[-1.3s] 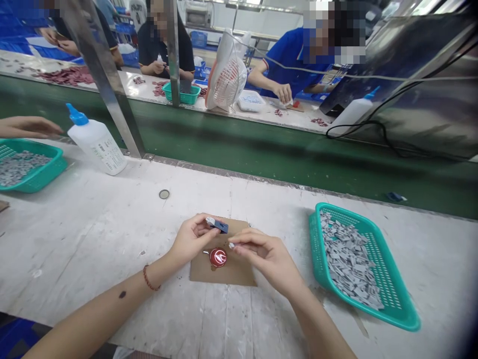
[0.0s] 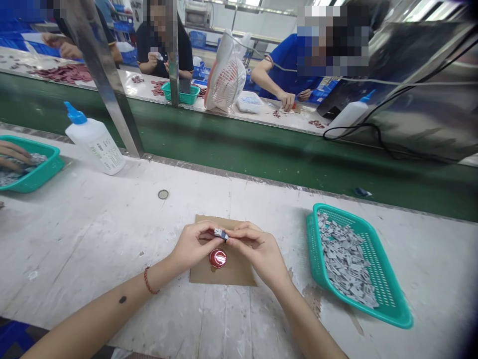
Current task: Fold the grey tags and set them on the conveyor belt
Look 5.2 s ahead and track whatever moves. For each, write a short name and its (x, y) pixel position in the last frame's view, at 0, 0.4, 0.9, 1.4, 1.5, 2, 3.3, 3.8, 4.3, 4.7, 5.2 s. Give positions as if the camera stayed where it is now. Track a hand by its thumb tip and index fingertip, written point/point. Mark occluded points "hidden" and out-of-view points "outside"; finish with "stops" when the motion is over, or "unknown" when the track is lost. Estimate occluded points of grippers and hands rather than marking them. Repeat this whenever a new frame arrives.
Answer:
blue plastic part with grey tip: (221, 234) (220, 235) (212, 230) (218, 224) (225, 220) (183, 152) (148, 143) (148, 143) (148, 143) (148, 143) hidden
blue plastic part with grey tip: (363, 192) (363, 192) (363, 192) (363, 192) (363, 192) (363, 192) (333, 183) (324, 184) (244, 215) (221, 218) (213, 217)
small grey tag: (226, 237) (229, 239) (228, 236) (251, 236) (262, 233) hidden hidden hidden hidden hidden hidden
small grey tag: hidden hidden hidden hidden hidden hidden (328, 234) (327, 228) (332, 221) (238, 245) (219, 256)
left hand: (222, 239)/(226, 234) (224, 242)/(228, 234) (226, 238)/(227, 234) (248, 236)/(249, 233) (258, 231)/(258, 228) (201, 152)/(199, 151) (306, 185)/(309, 182) (284, 175)/(287, 178) (220, 210)/(217, 199) (215, 217)/(213, 209) (214, 217)/(211, 211)
right hand: (228, 239)/(225, 234) (231, 231)/(226, 227) (232, 230)/(227, 230) (259, 227)/(245, 226) (272, 224)/(253, 219) (362, 248)/(342, 239) (334, 238)/(324, 231) (330, 235)/(321, 227) (335, 224)/(331, 220) (245, 247)/(233, 242) (227, 258)/(214, 260)

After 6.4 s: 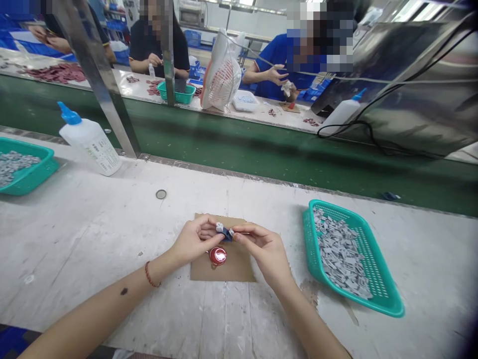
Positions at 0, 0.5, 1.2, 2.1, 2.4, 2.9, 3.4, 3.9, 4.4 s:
blue plastic part with grey tip: (224, 232) (224, 231) (222, 230) (237, 240) (244, 242) (216, 173) (215, 159) (213, 146) (213, 146)
blue plastic part with grey tip: (392, 196) (392, 196) (392, 196) (392, 196) (392, 196) (392, 196) (392, 196) (392, 196) outside
left hand: (224, 237)/(217, 231) (224, 236)/(218, 230) (223, 227)/(212, 225) (228, 232)/(216, 232) (232, 234)/(218, 235) (208, 172)/(204, 171) (197, 145)/(194, 141) (293, 176)/(297, 172) (315, 182)/(320, 181)
right hand: (234, 234)/(234, 229) (233, 236)/(228, 235) (232, 238)/(223, 224) (230, 246)/(227, 221) (234, 248)/(230, 227) (273, 230)/(259, 216) (356, 244)/(342, 233) (340, 242)/(333, 240) (351, 237)/(342, 237)

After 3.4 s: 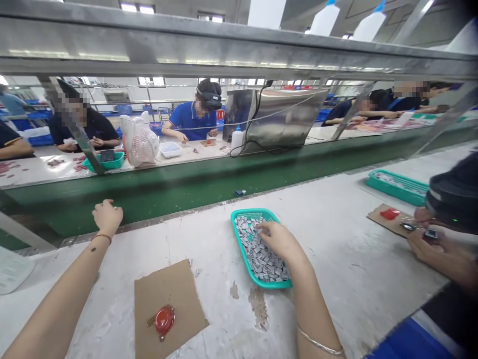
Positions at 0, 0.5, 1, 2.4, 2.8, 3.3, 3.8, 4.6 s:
blue plastic part with grey tip: (119, 222) (113, 212) (113, 212) (113, 212) hidden hidden hidden hidden
blue plastic part with grey tip: (240, 192) (240, 192) (238, 193) (94, 286) (76, 295) (67, 300) (65, 302) (61, 309)
small grey tag: hidden hidden hidden (165, 299) (152, 312) (149, 318) (146, 318) (159, 290)
left hand: (122, 206)/(119, 203) (212, 199)/(214, 194) (228, 197)/(231, 194) (141, 276)/(147, 270) (141, 276)/(147, 270) (140, 276)/(146, 268) (140, 277)/(146, 269) (142, 283)/(142, 281)
right hand: (263, 234)/(255, 229) (257, 237)/(254, 237) (257, 231)/(253, 233) (162, 302)/(154, 302) (155, 310)/(146, 316) (157, 310)/(147, 321) (153, 314)/(145, 323) (159, 293)/(161, 285)

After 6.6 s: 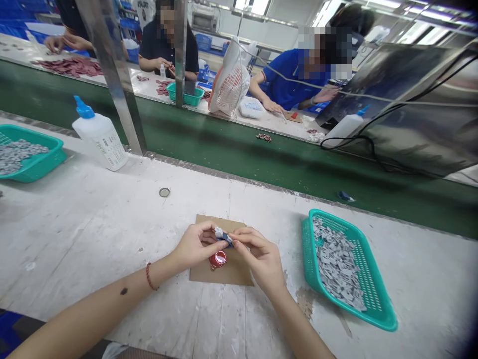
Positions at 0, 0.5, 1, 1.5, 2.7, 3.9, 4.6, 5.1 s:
blue plastic part with grey tip: (224, 236) (224, 237) (224, 238) (228, 243) (213, 203) (195, 149) stops
blue plastic part with grey tip: (346, 196) (346, 196) (346, 196) (346, 196) (346, 196) (295, 181) (255, 199) (219, 225)
small grey tag: hidden hidden hidden hidden hidden (326, 235) (295, 230) (226, 259)
left hand: (228, 243)/(222, 239) (228, 243)/(225, 239) (227, 244)/(226, 240) (231, 249)/(231, 244) (220, 200)/(215, 197) (286, 185)/(285, 177) (234, 193)/(231, 191) (214, 225)/(211, 220)
right hand: (234, 242)/(228, 238) (233, 241)/(227, 234) (232, 243)/(229, 241) (235, 241)/(233, 236) (334, 234)/(323, 229) (331, 242)/(321, 238) (300, 235)/(292, 229) (229, 259)/(220, 262)

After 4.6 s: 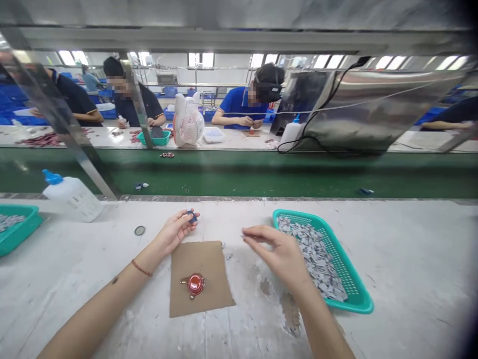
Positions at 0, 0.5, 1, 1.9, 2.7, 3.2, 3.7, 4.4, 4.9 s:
blue plastic part with grey tip: (192, 216) (153, 246) (149, 248) (151, 251) (156, 257) (159, 257) (150, 252) (189, 253) (188, 189)
small grey tag: (243, 234) (191, 280) (189, 279) (199, 261) (187, 257) (188, 257) hidden hidden hidden
left hand: (194, 214)/(194, 213) (177, 249)/(176, 244) (176, 251)/(177, 247) (180, 255)/(177, 251) (187, 261)/(185, 257) (187, 260)/(186, 257) (180, 251)/(177, 251) (195, 254)/(194, 255) (180, 187)/(174, 187)
right hand: (247, 237)/(242, 234) (194, 279)/(186, 284) (193, 277)/(185, 281) (198, 261)/(198, 260) (188, 256)/(187, 254) (188, 257)/(186, 258) (193, 258)/(176, 249) (194, 269)/(186, 249) (303, 239)/(297, 231)

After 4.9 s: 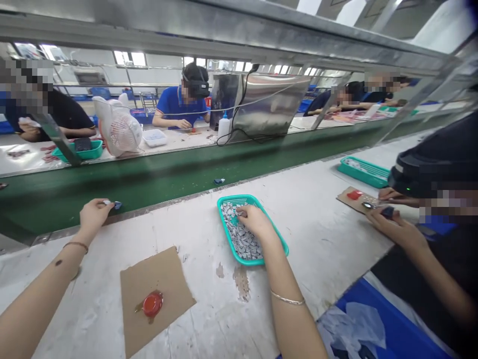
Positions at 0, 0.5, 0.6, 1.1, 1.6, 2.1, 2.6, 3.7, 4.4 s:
blue plastic part with grey tip: (219, 181) (219, 181) (219, 181) (209, 184) (190, 186) (124, 258) (64, 294) (59, 302) (63, 304)
small grey tag: hidden (236, 211) (230, 213) (227, 221) (228, 223) (224, 218) (146, 279) (138, 288) (123, 281)
left hand: (118, 203)/(111, 205) (134, 193)/(134, 190) (155, 189)/(156, 187) (202, 189)/(206, 183) (187, 185)/(189, 182) (136, 254)/(142, 248) (109, 277)/(115, 272) (117, 283)/(116, 280) (123, 286)/(118, 287)
right hand: (242, 216)/(237, 211) (237, 213)/(233, 215) (232, 213)/(228, 212) (228, 219)/(226, 219) (231, 225)/(227, 222) (223, 218)/(224, 220) (151, 278)/(145, 281) (140, 288)/(136, 291) (126, 279)/(120, 279)

